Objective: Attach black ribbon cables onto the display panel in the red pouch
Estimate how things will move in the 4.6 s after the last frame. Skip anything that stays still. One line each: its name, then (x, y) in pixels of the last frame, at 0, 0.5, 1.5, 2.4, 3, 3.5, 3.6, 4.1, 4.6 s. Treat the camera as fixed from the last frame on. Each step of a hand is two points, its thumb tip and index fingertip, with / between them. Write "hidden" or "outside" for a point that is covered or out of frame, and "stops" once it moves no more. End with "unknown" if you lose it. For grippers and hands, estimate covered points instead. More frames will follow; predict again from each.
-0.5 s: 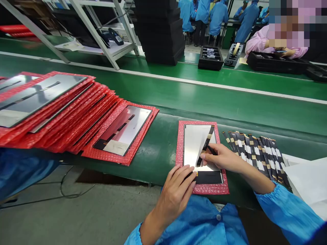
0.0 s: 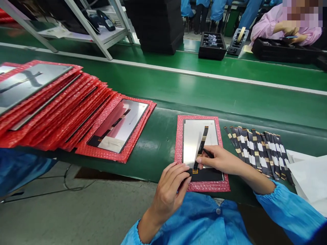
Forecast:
left hand: (188, 178)/(194, 178) (187, 178)/(191, 177) (187, 178)/(192, 177) (188, 178)/(194, 172) (192, 178)/(198, 170) (193, 183)/(196, 175) (193, 183)/(196, 174) (193, 183)/(197, 173) (191, 184)/(194, 172)
right hand: (197, 162)/(199, 164) (197, 164)/(200, 165) (198, 167)/(199, 165) (193, 161)/(201, 165) (192, 161)/(203, 166) (191, 161)/(204, 165) (191, 160)/(204, 165) (194, 160)/(203, 164) (197, 160)/(202, 163)

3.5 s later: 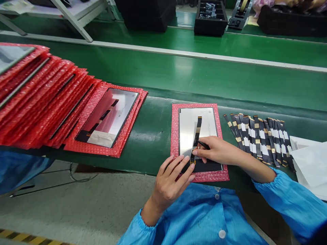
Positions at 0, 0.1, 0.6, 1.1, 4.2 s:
black tweezers: (203, 145) (203, 145) (203, 144) (204, 144) outside
blank white paper sheet: (312, 165) (312, 165) (312, 165) (312, 165) outside
left hand: (191, 174)/(194, 166) (191, 173)/(194, 166) (191, 174)/(195, 164) (189, 175)/(192, 163) (311, 181)/(316, 164)
right hand: (187, 153)/(202, 156) (187, 152)/(202, 156) (191, 152)/(201, 155) (194, 151)/(200, 154) outside

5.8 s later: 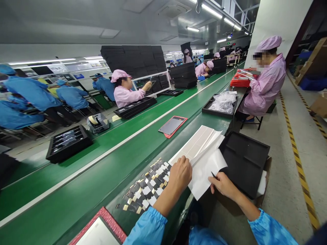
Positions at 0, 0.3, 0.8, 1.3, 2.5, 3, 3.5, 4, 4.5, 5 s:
black tweezers: (214, 176) (216, 167) (211, 169) (212, 167) hidden (211, 147) (192, 147) (194, 147) (195, 155) (204, 167)
blank white paper sheet: (207, 171) (210, 162) (208, 166) (208, 165) (208, 161) stops
gray rectangular tape patch: hidden hidden hidden hidden hidden hidden (186, 161) (186, 161) (185, 161) (180, 172)
left hand: (188, 164)/(188, 167) (191, 169)/(191, 170) (192, 170)/(192, 172) (194, 173)/(195, 174) (197, 178)/(196, 178) (182, 165)/(184, 161) (181, 156)/(185, 152) (182, 156)/(185, 152) (180, 156)/(185, 152) (170, 155)/(174, 152)
right hand: (207, 179)/(214, 193) (208, 168)/(214, 181) (204, 175)/(213, 186) (204, 169)/(210, 179) (211, 167)/(208, 163) (201, 147)/(201, 153) (188, 148)/(190, 150) (189, 150)/(192, 151) (192, 157)/(192, 159) (200, 170)/(192, 171)

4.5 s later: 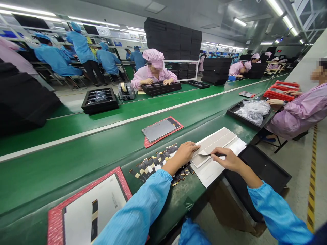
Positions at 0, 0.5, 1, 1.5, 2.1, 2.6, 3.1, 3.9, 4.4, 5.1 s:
black tweezers: (217, 155) (233, 172) (180, 194) (153, 201) (144, 208) stops
gray rectangular tape patch: (201, 157) (200, 167) (153, 194) (126, 228) (120, 244) (120, 244) outside (118, 244) stops
left hand: (196, 149)/(201, 148) (189, 146)/(193, 144) (142, 196)/(137, 214) outside outside outside outside outside outside outside
right hand: (212, 156)/(211, 158) (226, 174)/(220, 171) (175, 198)/(165, 200) (146, 209)/(144, 205) (135, 217)/(135, 210) (135, 218)/(134, 213) (135, 218)/(134, 213) (133, 222)/(133, 214) stops

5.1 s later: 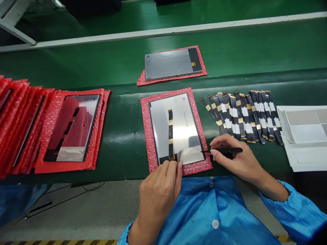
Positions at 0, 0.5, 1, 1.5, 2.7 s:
black tweezers: (224, 150) (223, 152) (241, 152) (206, 144) (205, 154)
gray rectangular tape patch: (191, 156) (189, 156) (189, 155) (188, 156) (183, 158)
left hand: (180, 164)/(176, 176) (176, 166)/(168, 179) (175, 169)/(172, 174) (193, 171)/(195, 157) (147, 133)/(149, 137)
right hand: (210, 153)/(211, 148) (210, 155)/(211, 152) (228, 152)/(217, 142) (211, 158)/(189, 153) (215, 162)/(192, 164)

